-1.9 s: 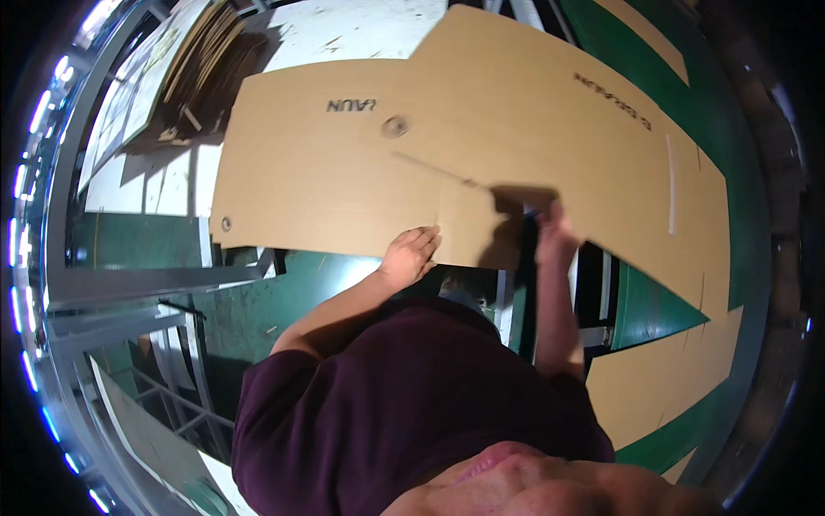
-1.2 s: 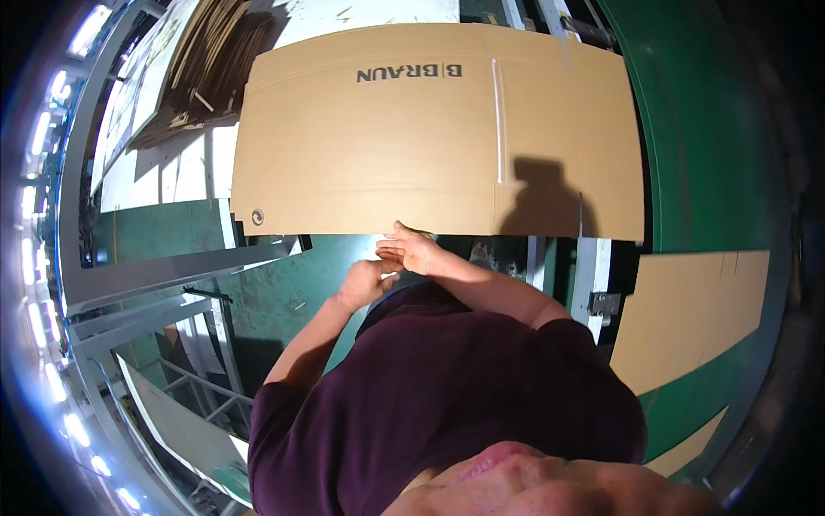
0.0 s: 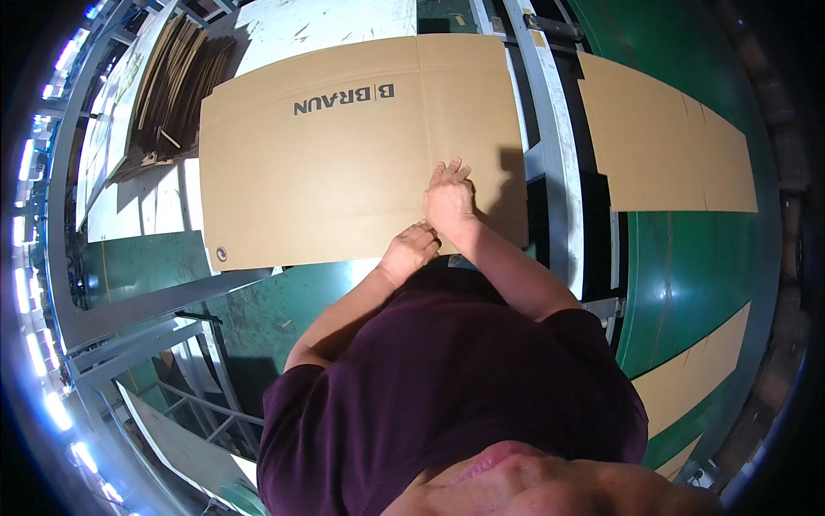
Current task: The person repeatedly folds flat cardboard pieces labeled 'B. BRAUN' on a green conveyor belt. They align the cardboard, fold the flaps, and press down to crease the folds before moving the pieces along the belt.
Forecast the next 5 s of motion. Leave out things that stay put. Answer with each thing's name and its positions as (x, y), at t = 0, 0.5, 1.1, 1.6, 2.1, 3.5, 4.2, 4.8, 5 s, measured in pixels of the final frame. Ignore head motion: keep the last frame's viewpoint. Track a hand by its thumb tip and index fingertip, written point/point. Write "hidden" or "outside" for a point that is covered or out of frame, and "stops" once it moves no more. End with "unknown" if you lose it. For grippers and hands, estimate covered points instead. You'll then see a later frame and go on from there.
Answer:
B. Braun cardboard box blank: (690, 370) (690, 370) (690, 370) (690, 370) (676, 130) (621, 29) (418, 154) (423, 144) (461, 134)
left hand: (433, 251)/(434, 243) (433, 251)/(437, 233) (311, 157)/(285, 136) (429, 247)/(432, 217) (417, 244)/(418, 220) (428, 246)/(426, 223) (429, 249)/(434, 235) (436, 246)/(447, 224) (434, 243)/(438, 225)
right hand: (436, 190)/(446, 163) (435, 175)/(437, 152) (433, 168)/(431, 143) (477, 160)/(474, 140) (619, 182)/(625, 171) (645, 77)/(643, 76) (448, 228)/(447, 213) (565, 173)/(590, 166) (593, 176)/(612, 161)

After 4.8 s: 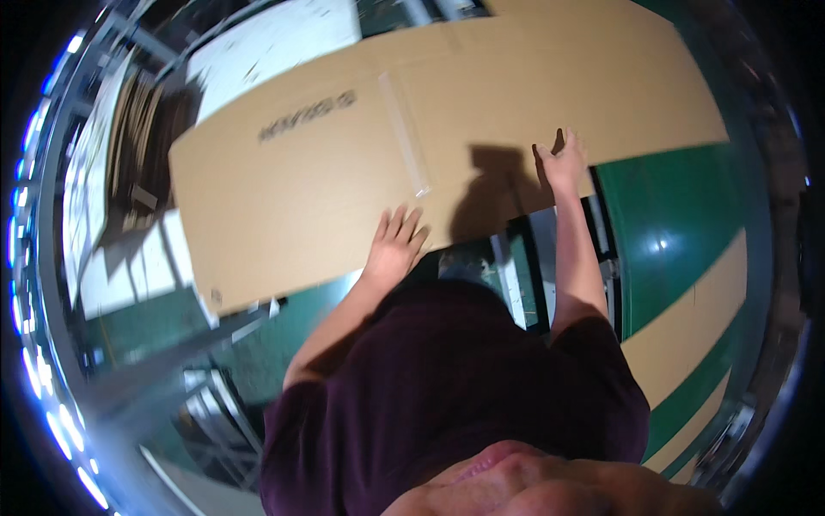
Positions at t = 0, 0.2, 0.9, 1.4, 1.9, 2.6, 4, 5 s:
B. Braun cardboard box blank: (380, 155) (431, 125) (310, 159) (319, 138) (343, 128) (357, 106) (294, 160) (335, 152)
left hand: (421, 251)/(426, 228) (419, 248)/(418, 230) (430, 242)/(424, 224) (426, 242)/(422, 224) (424, 239)/(413, 215) (417, 238)/(422, 217) (437, 239)/(431, 227) (408, 255)/(406, 237)
right hand: (528, 149)/(551, 137) (556, 144)/(571, 126) (408, 185)/(420, 168) (430, 133)/(457, 101) (417, 245)/(403, 226) (411, 247)/(399, 237) (458, 183)/(467, 158) (532, 189)/(548, 170)

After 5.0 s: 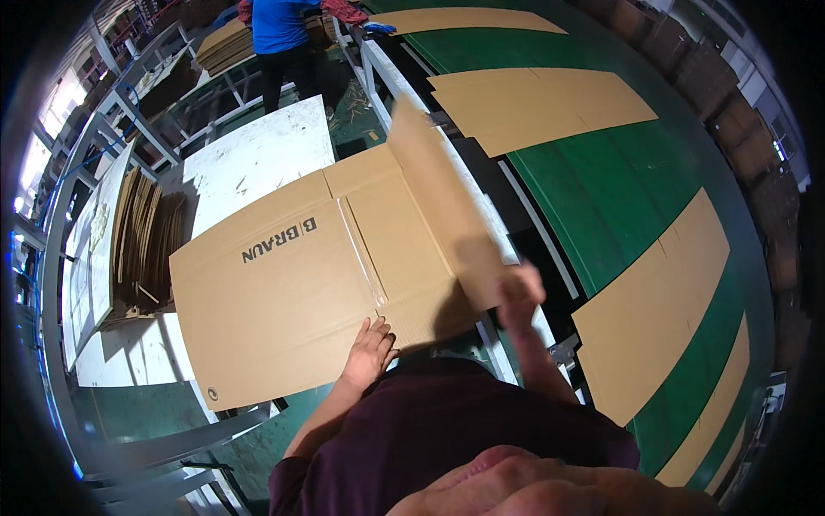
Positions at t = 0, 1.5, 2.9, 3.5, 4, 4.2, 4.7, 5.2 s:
B. Braun cardboard box blank: (329, 277) (320, 281) (317, 283) (312, 289) (314, 286) (317, 287) stops
left hand: (395, 353)/(393, 337) (397, 347)/(389, 335) (375, 290)/(356, 246) (362, 275)/(352, 242) (363, 274)/(352, 246) (371, 272)/(358, 244) (396, 353)/(389, 327) (399, 351)/(396, 330)
right hand: (497, 282)/(509, 263) (395, 334)/(380, 312) (425, 216)/(429, 218) (369, 211)/(378, 210) (421, 241)/(414, 249) (438, 219)/(434, 221) (420, 250)/(427, 226) (426, 245)/(429, 237)

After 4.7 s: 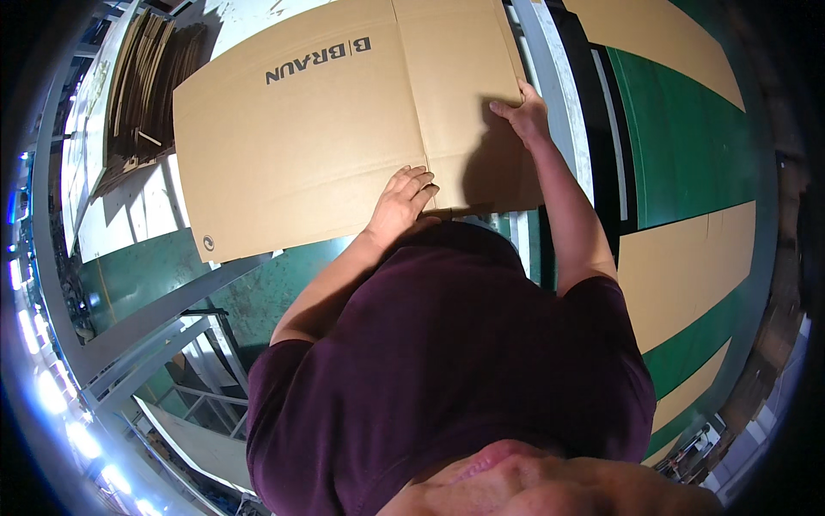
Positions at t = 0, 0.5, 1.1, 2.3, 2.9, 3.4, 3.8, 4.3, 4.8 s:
B. Braun cardboard box blank: (355, 129) (351, 126) (330, 122) (373, 117) (366, 112) (360, 120) (338, 117) hidden hidden
B. Braun cardboard box blank: (687, 268) (687, 268) (687, 268) (682, 277) (706, 265) (664, 233) (641, 157) (383, 135) (392, 118)
left hand: (435, 213)/(435, 182) (438, 211)/(441, 187) (444, 211)/(444, 186) (404, 194)/(412, 171) (419, 201)/(422, 174) (417, 203)/(419, 175) (431, 205)/(429, 180) (439, 207)/(437, 189) (410, 268)/(412, 261)
right hand: (491, 103)/(504, 79) (498, 99)/(501, 91) (436, 121)/(452, 88) (613, 354)/(620, 350) (717, 381)/(718, 386) (640, 288)/(637, 281) (597, 212)/(597, 196) (402, 210)/(396, 191) (407, 235)/(384, 240)

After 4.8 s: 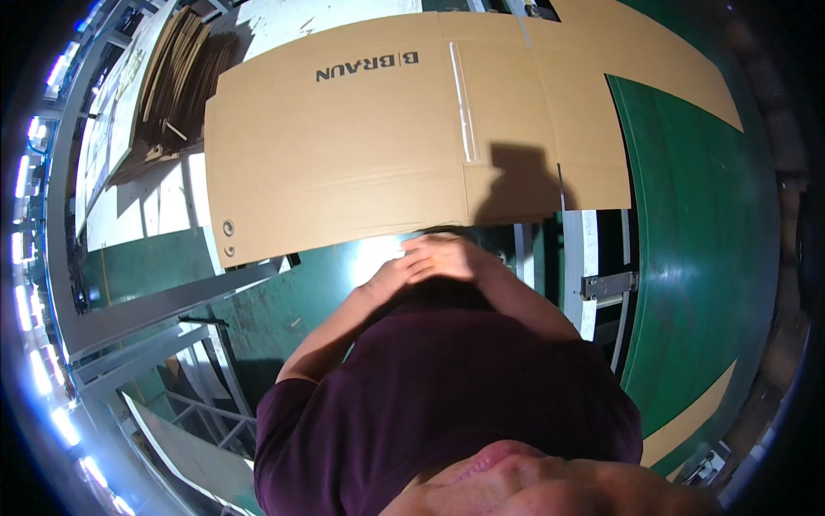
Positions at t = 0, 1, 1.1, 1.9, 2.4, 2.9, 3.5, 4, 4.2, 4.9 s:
B. Braun cardboard box blank: (419, 129) (390, 124) (390, 125) (386, 131) (376, 132) (402, 116) (402, 116) (402, 116) (402, 116) hidden
B. Braun cardboard box blank: (690, 415) (690, 415) (690, 415) (690, 415) (690, 415) (669, 168) (710, 132) (630, 67) (648, 45) (465, 113)
left hand: (423, 279)/(425, 273) (464, 217)/(460, 206) (465, 218)/(461, 206) (462, 219)/(464, 190) (463, 223)/(466, 193) (449, 222)/(455, 192) (443, 226)/(449, 194) (439, 226)/(449, 194) (442, 227)/(450, 195) (459, 235)/(452, 221)
right hand: (424, 243)/(402, 248) (479, 204)/(476, 195) (479, 205)/(476, 195) (479, 159)/(466, 117) (468, 143)/(451, 86) (628, 236)/(639, 223) (774, 169)/(774, 170) (605, 128)/(602, 133) (625, 88)/(625, 88) (474, 196)/(466, 184)

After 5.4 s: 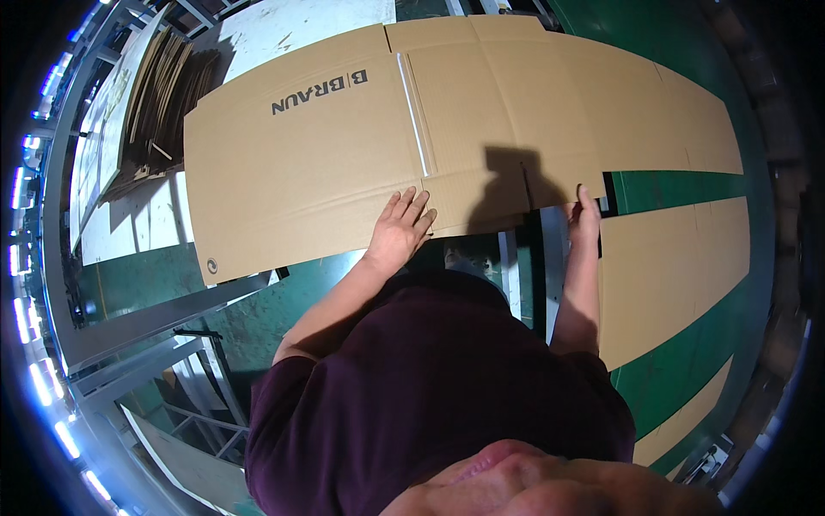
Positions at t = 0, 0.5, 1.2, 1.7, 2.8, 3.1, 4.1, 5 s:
B. Braun cardboard box blank: (387, 142) (352, 144) (345, 127) (342, 114) (439, 132) (422, 132) (262, 143) hidden
B. Braun cardboard box blank: (686, 417) (686, 417) (686, 417) (686, 417) (714, 162) (701, 149) (538, 50) (338, 140)
left hand: (429, 234)/(433, 210) (433, 229)/(432, 210) (438, 231)/(432, 204) (439, 239)/(440, 221) (421, 225)/(422, 211) (417, 228)/(418, 214) (429, 230)/(431, 209) (359, 289)/(371, 273)
right hand: (577, 189)/(576, 193) (450, 214)/(442, 203) (475, 128)/(478, 121) (492, 86)/(497, 94) (628, 207)/(636, 189) (760, 208)/(766, 214) (495, 172)/(486, 163) (386, 223)/(376, 247)

